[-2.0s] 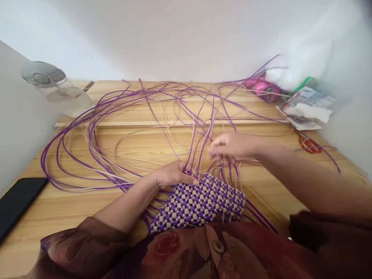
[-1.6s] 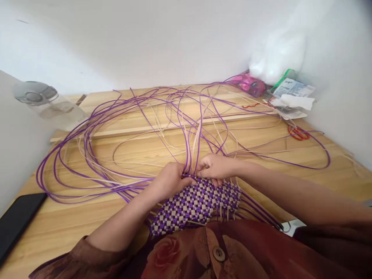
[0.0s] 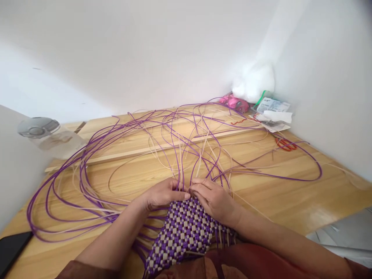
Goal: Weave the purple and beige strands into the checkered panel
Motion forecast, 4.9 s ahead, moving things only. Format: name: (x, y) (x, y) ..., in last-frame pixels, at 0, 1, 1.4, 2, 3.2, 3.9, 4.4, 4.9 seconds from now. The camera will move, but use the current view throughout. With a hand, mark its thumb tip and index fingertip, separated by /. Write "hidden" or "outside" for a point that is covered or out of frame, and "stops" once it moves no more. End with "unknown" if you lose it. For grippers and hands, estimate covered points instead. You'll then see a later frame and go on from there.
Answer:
purple and beige checkered woven panel with loose strands: (186, 229) (190, 229) (195, 226) (183, 232) (196, 225) (191, 230) stops
left hand: (191, 198)/(191, 201) (196, 201)/(193, 198) (195, 203)/(193, 201) (196, 201)/(194, 199) (198, 204)/(194, 200) (198, 199)/(192, 198) (200, 199)/(193, 201) (202, 200)/(197, 199)
right hand: (198, 195)/(189, 191) (200, 186)/(193, 181) (209, 173)/(203, 169) (197, 208)/(189, 192) (193, 184)/(195, 187) (202, 198)/(203, 199) (204, 202)/(212, 211) (207, 205)/(215, 212)

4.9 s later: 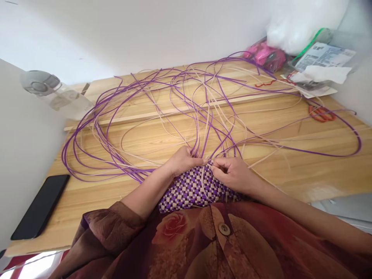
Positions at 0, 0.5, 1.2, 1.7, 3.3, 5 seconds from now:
purple and beige checkered woven panel with loose strands: (196, 188) (192, 192) (201, 187) stops
right hand: (214, 167)/(222, 175) (207, 172)/(202, 175) (206, 160)/(207, 163) (271, 92)/(261, 108) (208, 158)/(211, 156) unknown

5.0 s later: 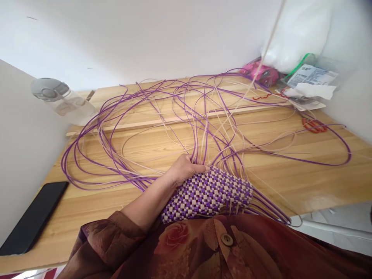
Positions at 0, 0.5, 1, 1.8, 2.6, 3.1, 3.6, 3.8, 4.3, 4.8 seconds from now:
purple and beige checkered woven panel with loose strands: (207, 194) (208, 192) (209, 192) (211, 190) (209, 191) (201, 195) (199, 197) (198, 197) (199, 195) (201, 195)
left hand: (212, 170)/(204, 168) (212, 170)/(209, 166) (211, 170)/(209, 165) (212, 167)/(211, 165) (213, 169)/(212, 167) (211, 170)/(207, 170) (210, 167)/(206, 172) (214, 172)/(213, 170) (213, 173)/(210, 172) (213, 172)/(209, 173)

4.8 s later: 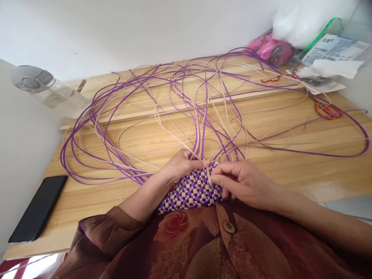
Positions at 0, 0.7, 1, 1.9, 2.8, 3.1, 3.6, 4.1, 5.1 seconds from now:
left hand: (211, 164)/(207, 166) (206, 172)/(204, 171) (203, 172)/(202, 169) (205, 167)/(197, 159) (203, 164)/(202, 163) (203, 164)/(203, 162) (208, 166)/(201, 161) stops
right hand: (213, 174)/(213, 179) (233, 127)/(230, 127) (207, 157)/(195, 156) (256, 125)/(253, 118) (218, 154)/(210, 151) (205, 168)/(198, 164) (210, 149)/(201, 147) (207, 149)/(198, 152) (204, 147)/(202, 149)

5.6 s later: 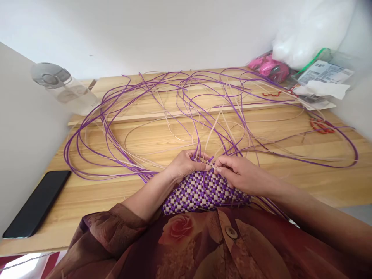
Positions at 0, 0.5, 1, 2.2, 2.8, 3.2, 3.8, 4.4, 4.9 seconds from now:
left hand: (213, 168)/(209, 160) (211, 165)/(206, 167) (214, 165)/(205, 168) (214, 167)/(207, 165) (213, 168)/(206, 165) (213, 167)/(205, 164) (211, 166)/(206, 165) (212, 164)/(204, 163) (211, 164)/(203, 162)
right hand: (217, 168)/(220, 175) (214, 170)/(222, 179) (220, 173)/(224, 178) (213, 155)/(215, 156) (213, 158)/(213, 160) (210, 161)/(208, 157) (232, 157)/(234, 156) (272, 14)/(253, 30) unknown

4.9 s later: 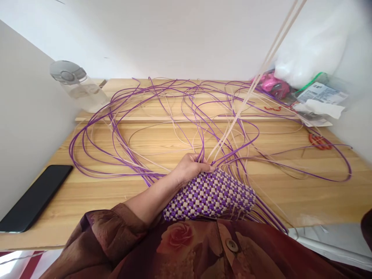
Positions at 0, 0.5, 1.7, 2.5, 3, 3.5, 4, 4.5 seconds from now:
purple and beige checkered woven panel with loose strands: (208, 197) (210, 196) (203, 197) (200, 199) (199, 199) (205, 198) (211, 197) (212, 196)

